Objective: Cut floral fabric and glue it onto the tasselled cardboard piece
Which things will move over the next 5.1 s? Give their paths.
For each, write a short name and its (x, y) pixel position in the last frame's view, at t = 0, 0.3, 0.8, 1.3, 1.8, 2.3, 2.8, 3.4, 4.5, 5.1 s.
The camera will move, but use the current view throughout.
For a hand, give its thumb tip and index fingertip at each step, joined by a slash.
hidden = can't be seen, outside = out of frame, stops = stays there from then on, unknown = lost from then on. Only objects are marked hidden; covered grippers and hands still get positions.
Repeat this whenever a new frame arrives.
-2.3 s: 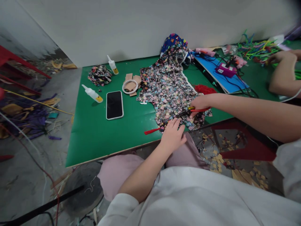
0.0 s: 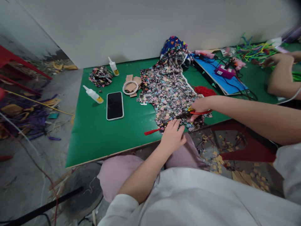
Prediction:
right hand: (191, 122)/(195, 114) (189, 123)/(194, 113) (187, 122)/(194, 114) (187, 122)/(195, 114) (187, 120)/(195, 113) (187, 122)/(194, 115) (186, 121)/(193, 113) (186, 119)/(194, 113) (182, 121)/(192, 114) (182, 121)/(192, 115)

